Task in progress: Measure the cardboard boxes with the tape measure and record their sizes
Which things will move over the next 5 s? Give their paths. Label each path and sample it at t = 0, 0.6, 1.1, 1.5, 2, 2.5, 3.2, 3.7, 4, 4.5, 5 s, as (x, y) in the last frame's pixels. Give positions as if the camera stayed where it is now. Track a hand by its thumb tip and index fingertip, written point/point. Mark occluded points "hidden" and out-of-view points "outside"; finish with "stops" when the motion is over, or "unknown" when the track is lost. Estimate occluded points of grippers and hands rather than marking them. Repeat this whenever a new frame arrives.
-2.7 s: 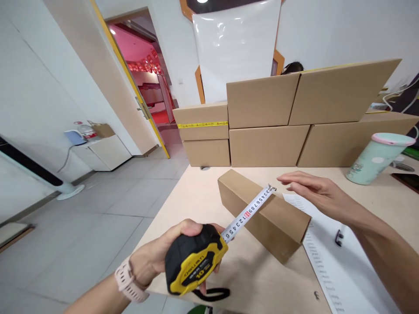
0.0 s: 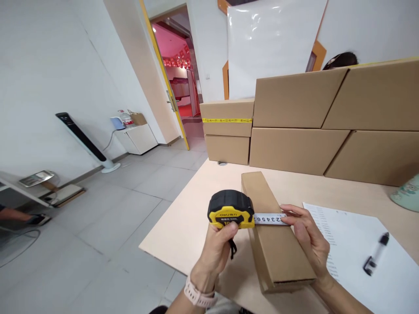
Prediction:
yellow and black tape measure: (231, 210) (230, 213) (228, 213) (228, 213) (228, 214) (228, 213) (228, 214) (228, 214) (228, 214) (228, 214) (220, 211)
left hand: (237, 220)/(236, 208) (228, 223)/(231, 208) (224, 221)/(228, 207) (225, 223)/(229, 206) (225, 223)/(228, 208) (225, 224)/(229, 209) (225, 223)/(229, 209) (226, 223)/(230, 210) (226, 224)/(230, 210) (225, 224)/(229, 210) (216, 216)/(225, 203)
right hand: (294, 223)/(282, 223) (294, 223)/(282, 223) (293, 223)/(280, 222) (295, 225)/(282, 221) (298, 226)/(282, 221) (298, 226)/(282, 221) (298, 227)/(282, 222) (298, 226)/(282, 222) (298, 227)/(282, 221) (298, 226)/(282, 222) (310, 229)/(288, 211)

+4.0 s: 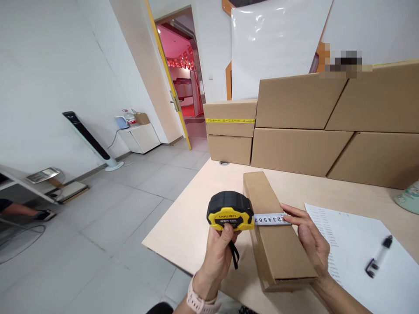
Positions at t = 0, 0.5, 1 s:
left hand: (229, 221)/(232, 209) (228, 222)/(231, 208) (219, 214)/(227, 201)
right hand: (299, 226)/(283, 221) (299, 226)/(284, 221) (312, 228)/(290, 211)

